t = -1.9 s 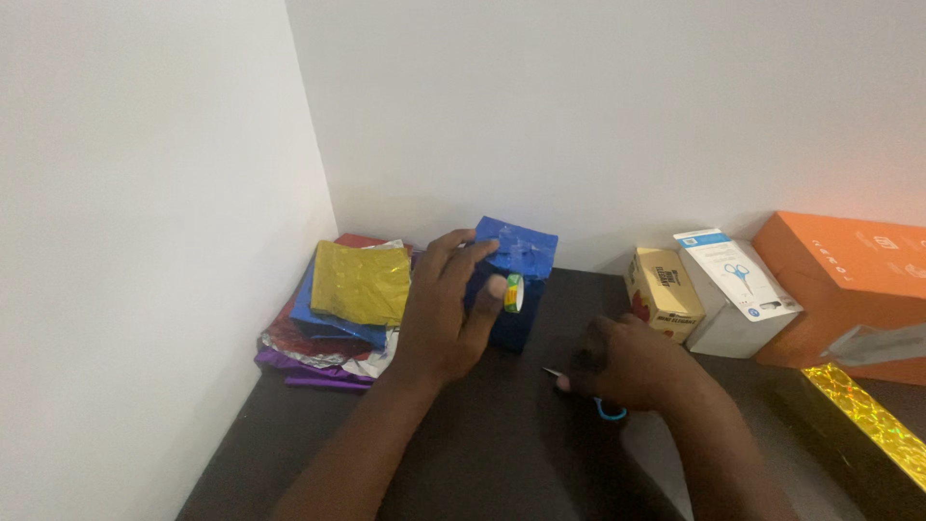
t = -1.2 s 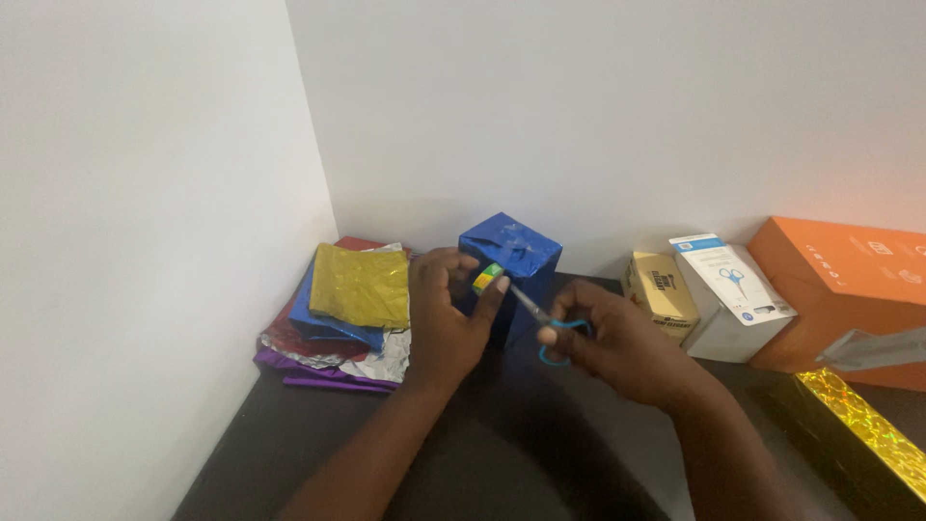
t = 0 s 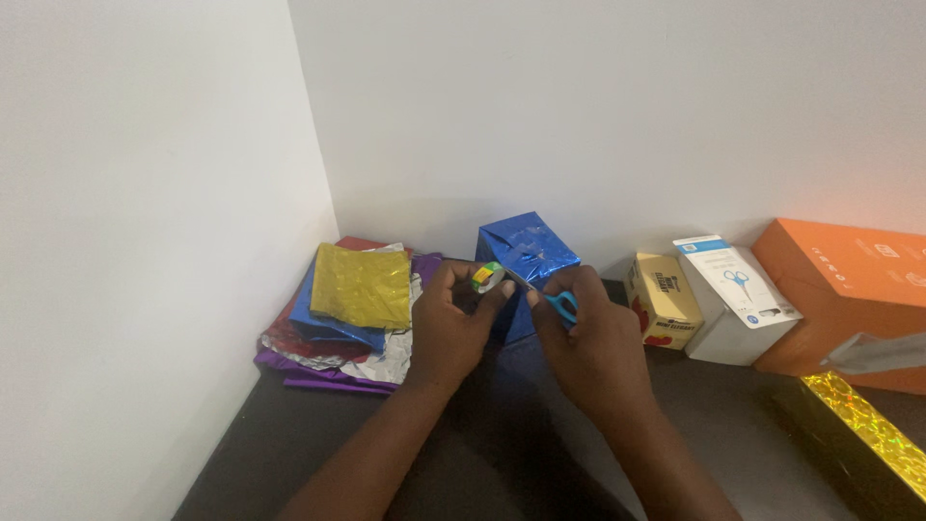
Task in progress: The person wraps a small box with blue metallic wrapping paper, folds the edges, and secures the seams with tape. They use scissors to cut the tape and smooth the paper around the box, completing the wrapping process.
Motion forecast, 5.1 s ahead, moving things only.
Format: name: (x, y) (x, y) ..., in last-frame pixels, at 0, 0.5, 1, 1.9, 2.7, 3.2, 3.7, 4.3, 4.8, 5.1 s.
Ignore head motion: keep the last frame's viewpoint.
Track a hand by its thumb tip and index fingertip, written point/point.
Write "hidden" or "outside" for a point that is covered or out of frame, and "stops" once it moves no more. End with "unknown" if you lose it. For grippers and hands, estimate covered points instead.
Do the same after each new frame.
blue-handled scissors: (550, 298) (552, 304) (546, 301) (591, 286) (604, 321) (582, 369) stops
small tape roll: (488, 276) (490, 277) (496, 282) (502, 307) (488, 270) (513, 272) (533, 294) stops
left hand: (508, 285)/(485, 275) (510, 287)/(487, 278) (515, 289)/(495, 278) (525, 302)/(497, 295) (499, 271)/(498, 280) (496, 281)/(517, 277) (540, 327)/(539, 304) stops
right hand: (533, 300)/(557, 295) (538, 307)/(554, 290) (531, 299)/(548, 289) (579, 278)/(595, 279) (593, 324)/(625, 311) (559, 287)/(566, 284) (555, 306)/(556, 293) (554, 298)/(554, 302) (565, 287)/(566, 289) (554, 292)/(555, 265)

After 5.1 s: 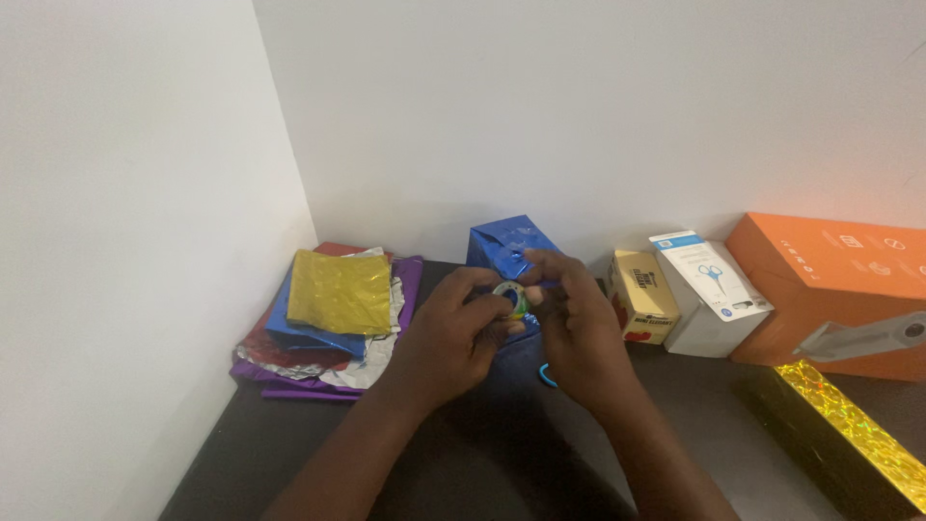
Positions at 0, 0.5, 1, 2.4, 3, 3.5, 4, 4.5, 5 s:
blue foil-wrapped box: (511, 260) (511, 260) (511, 260) (511, 260) (511, 260) (509, 297) (490, 313) (498, 326) (504, 330)
small tape roll: (511, 300) (519, 303) (513, 293) (531, 297) (614, 360) (608, 350) stops
left hand: (517, 329)/(509, 306) (518, 331)/(514, 309) (511, 320)/(509, 297) (529, 321)/(513, 294) (522, 333)/(441, 245) (515, 333)/(476, 257) (452, 281)/(449, 258) (464, 280)/(447, 275) (471, 283)/(433, 251)
right hand: (529, 290)/(529, 263) (551, 298)/(549, 292) (546, 290)/(556, 274) (523, 307)/(552, 258) (597, 371)/(624, 330) (575, 356)/(609, 301) (543, 395)/(545, 355) (530, 385)/(540, 309) (559, 358)/(562, 317)

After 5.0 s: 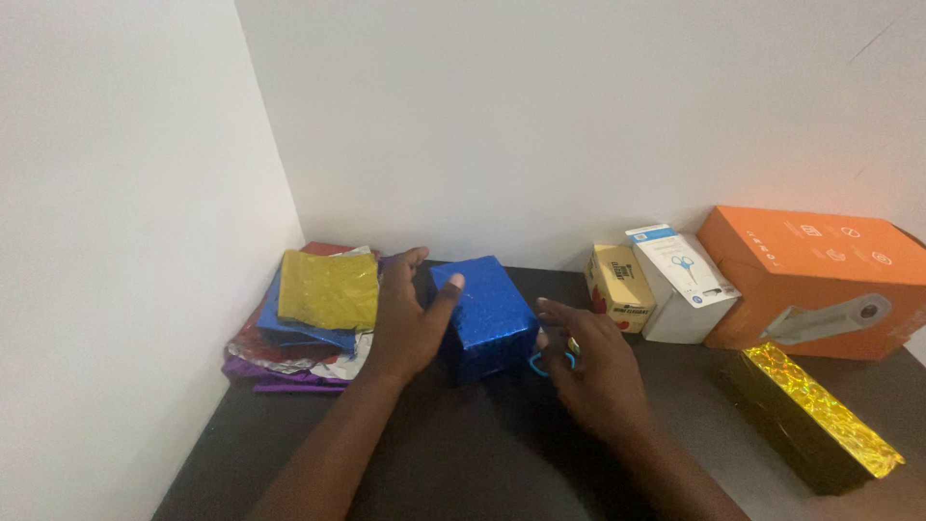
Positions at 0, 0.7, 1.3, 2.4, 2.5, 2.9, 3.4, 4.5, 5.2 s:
blue foil-wrapped box: (485, 316) (485, 330) (528, 301) (818, 383) (835, 384) (809, 380) (734, 398) (838, 431) (844, 433)
blue-handled scissors: (543, 359) (543, 359) (543, 359) (543, 359) (543, 359) (590, 352) (567, 337) stops
small tape roll: (573, 344) (573, 344) (573, 344) (573, 344) (573, 344) (573, 344) (577, 326) (562, 319) (562, 319)
long gold foil-wrapped box: (810, 417) (810, 417) (810, 417) (810, 417) (810, 417) (810, 417) (810, 417) outside outside
left hand: (458, 277)/(421, 247) (454, 290)/(435, 264) (430, 272)/(441, 275) (513, 287)/(495, 303) (534, 287)/(507, 291) (619, 369)/(603, 336) (582, 334)/(577, 315) (775, 436)/(746, 347) (799, 412)/(744, 354)
right hand: (543, 346)/(546, 308) (534, 354)/(544, 309) (549, 338)/(599, 264) (897, 431)/(914, 407) (920, 437)/(918, 405) (868, 427)/(918, 403) (714, 437)/(807, 385) outside (875, 482)/outside

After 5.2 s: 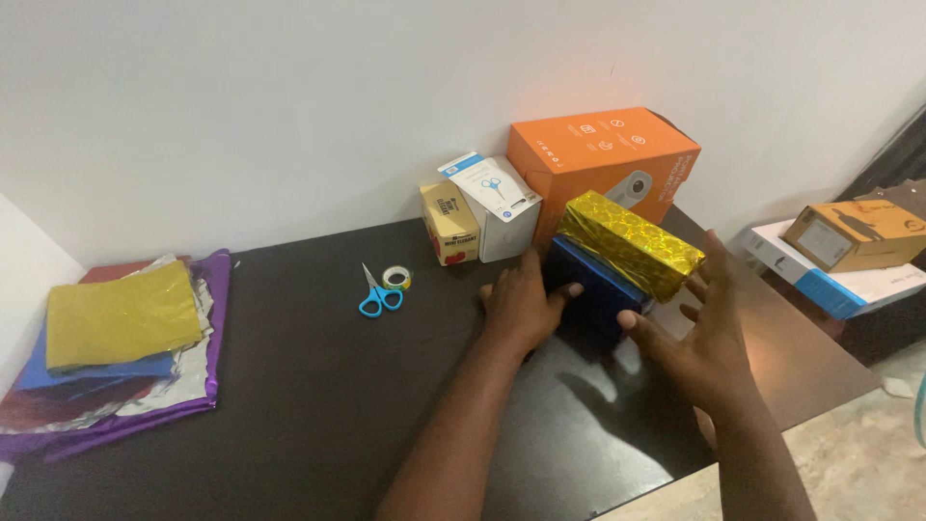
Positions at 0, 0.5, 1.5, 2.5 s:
blue-handled scissors: (378, 295) (378, 295) (344, 275) (343, 257)
left hand: (579, 290)/(536, 256) (583, 290)/(544, 255) (377, 322)/(374, 300) (383, 310)/(372, 283)
right hand: (626, 324)/(716, 238) (646, 311)/(753, 230) (384, 257)/(389, 234) (496, 232)/(504, 191)

